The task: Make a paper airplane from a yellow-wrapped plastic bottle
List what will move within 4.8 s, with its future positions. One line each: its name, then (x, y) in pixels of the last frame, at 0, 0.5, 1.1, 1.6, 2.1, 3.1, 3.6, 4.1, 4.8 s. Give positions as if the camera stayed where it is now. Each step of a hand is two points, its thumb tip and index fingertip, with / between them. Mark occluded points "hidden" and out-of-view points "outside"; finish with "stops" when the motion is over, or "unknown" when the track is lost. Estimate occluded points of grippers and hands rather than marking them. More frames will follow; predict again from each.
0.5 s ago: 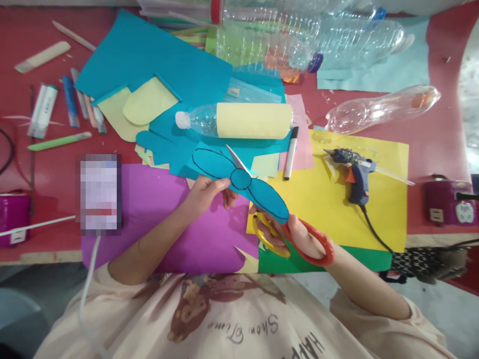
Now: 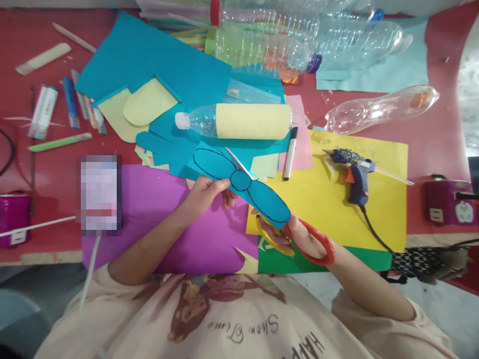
teal paper propeller cutout: (241, 181) (241, 183) (237, 192) (240, 197) (238, 199) (234, 204) (232, 206) (239, 212) (233, 211)
scissors with red and yellow handles: (281, 224) (285, 216) (278, 215) stops
left hand: (233, 183)/(228, 203) (231, 184)/(229, 205) (228, 175)/(219, 191) (234, 179)/(223, 196) (231, 179)/(215, 197) unknown
right hand: (286, 221)/(273, 232) (294, 224)/(277, 229) (294, 229)/(268, 235) (286, 224)/(262, 231) (289, 228)/(258, 225) (290, 225)/(261, 225) (291, 228)/(266, 229) (291, 225)/(272, 235) (284, 223)/(263, 227)

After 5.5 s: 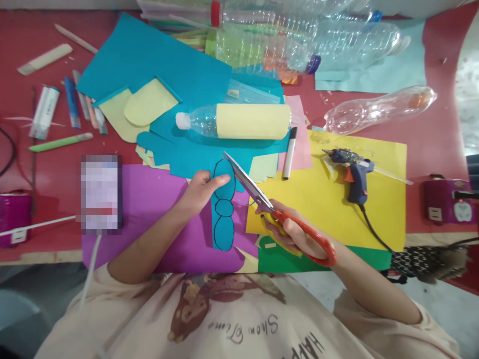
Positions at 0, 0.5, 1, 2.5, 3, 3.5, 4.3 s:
teal paper propeller cutout: (224, 207) (221, 201) (207, 181) (182, 171) (186, 170) (188, 171) (190, 160)
scissors with red and yellow handles: (276, 213) (285, 209) (267, 210) (283, 211) (279, 213) stops
left hand: (229, 176)/(207, 189) (217, 158)/(209, 182) (237, 185)/(233, 183) (217, 166)/(219, 181) (222, 173)/(213, 188) (224, 175)/(216, 191) (219, 172)/(213, 188)
right hand: (283, 222)/(260, 221) (294, 214)/(265, 215) (280, 211)/(252, 215) (301, 217)/(268, 227) unknown

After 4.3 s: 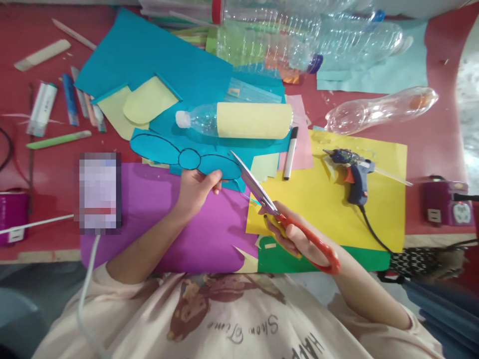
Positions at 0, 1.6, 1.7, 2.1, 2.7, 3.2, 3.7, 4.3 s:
teal paper propeller cutout: (189, 160) (201, 152) (201, 152) (202, 152) (210, 154) (213, 156) (214, 155) (219, 156)
left hand: (219, 172)/(213, 188) (227, 175)/(220, 188) (227, 175)/(220, 187) (227, 174)/(220, 186) (226, 173)/(221, 189) (229, 175)/(218, 191) (228, 176)/(219, 191) (225, 170)/(206, 187)
right hand: (287, 225)/(259, 221) (295, 235)/(261, 228) (291, 233)/(259, 223) (292, 231)/(262, 222) (301, 236)/(260, 228) (290, 230)/(262, 229) (287, 231)/(266, 230) (297, 236)/(262, 228)

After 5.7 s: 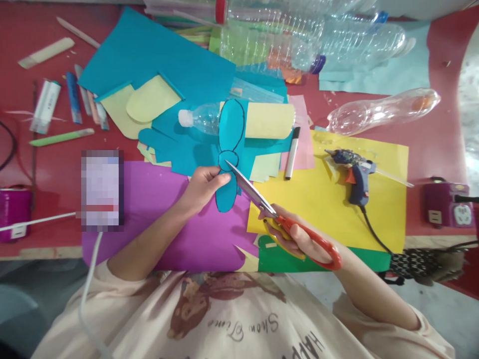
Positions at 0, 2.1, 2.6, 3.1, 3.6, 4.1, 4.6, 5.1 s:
teal paper propeller cutout: (228, 160) (228, 175) stops
left hand: (229, 176)/(210, 188) (240, 183)/(231, 195) (235, 184)/(230, 196) (231, 182)/(227, 197) (227, 174)/(219, 193) (231, 177)/(213, 194) (230, 177)/(206, 189) (227, 175)/(205, 186)
right hand: (293, 229)/(272, 231) (299, 222)/(253, 224) (299, 220)/(259, 225) (299, 224)/(258, 220) (296, 227)/(263, 224) (301, 219)/(262, 228) (296, 214)/(258, 222) (294, 221)/(266, 226)

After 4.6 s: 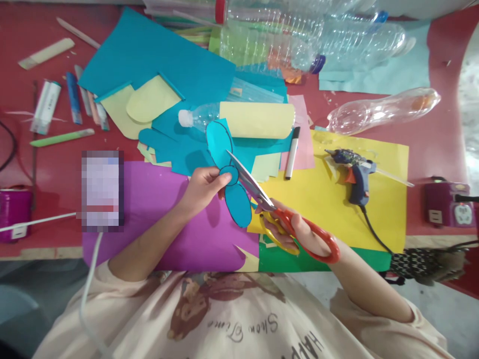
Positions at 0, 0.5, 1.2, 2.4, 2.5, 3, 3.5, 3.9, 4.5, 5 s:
teal paper propeller cutout: (231, 176) (228, 175) (229, 175) (241, 183) (241, 183) (242, 182) (242, 180) (244, 178) (242, 182) (242, 184)
scissors with red and yellow handles: (276, 211) (278, 212) (283, 216) (278, 216) (279, 218) (277, 222) (275, 219) (271, 217) (279, 223) (280, 226)
left hand: (230, 177)/(206, 189) (227, 175)/(206, 186) (227, 174)/(208, 183) (239, 182)/(229, 200) (240, 183)/(230, 200) (247, 183)/(232, 196) (240, 176)/(233, 198) (239, 177)/(233, 198) (235, 177)/(231, 197) (231, 169)/(225, 190)
right hand: (297, 214)/(259, 222) (294, 220)/(266, 226) (302, 226)/(264, 223) (309, 224)/(273, 238) (308, 223)/(272, 237) (294, 216)/(271, 233) (292, 219)/(275, 235) (291, 218)/(268, 236) (288, 226)/(266, 228) (289, 227)/(270, 232)

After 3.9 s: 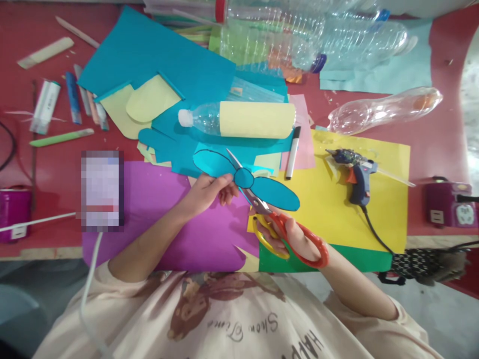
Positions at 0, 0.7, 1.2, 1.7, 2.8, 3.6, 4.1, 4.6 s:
teal paper propeller cutout: (244, 178) (242, 182) (242, 184) (247, 195) (243, 197) (240, 204) (236, 204) (225, 203)
scissors with red and yellow handles: (272, 217) (280, 224) (281, 226) hidden (277, 217) (274, 215) (276, 215) (279, 216)
left hand: (239, 177)/(233, 198) (236, 177)/(232, 197) (231, 169)/(225, 190) (236, 182)/(226, 195) (236, 179)/(226, 199) (235, 178)/(224, 198) (233, 178)/(224, 199) (230, 170)/(222, 187)
right hand: (291, 218)/(268, 236) (288, 227)/(267, 228) (290, 228)/(271, 233) unknown

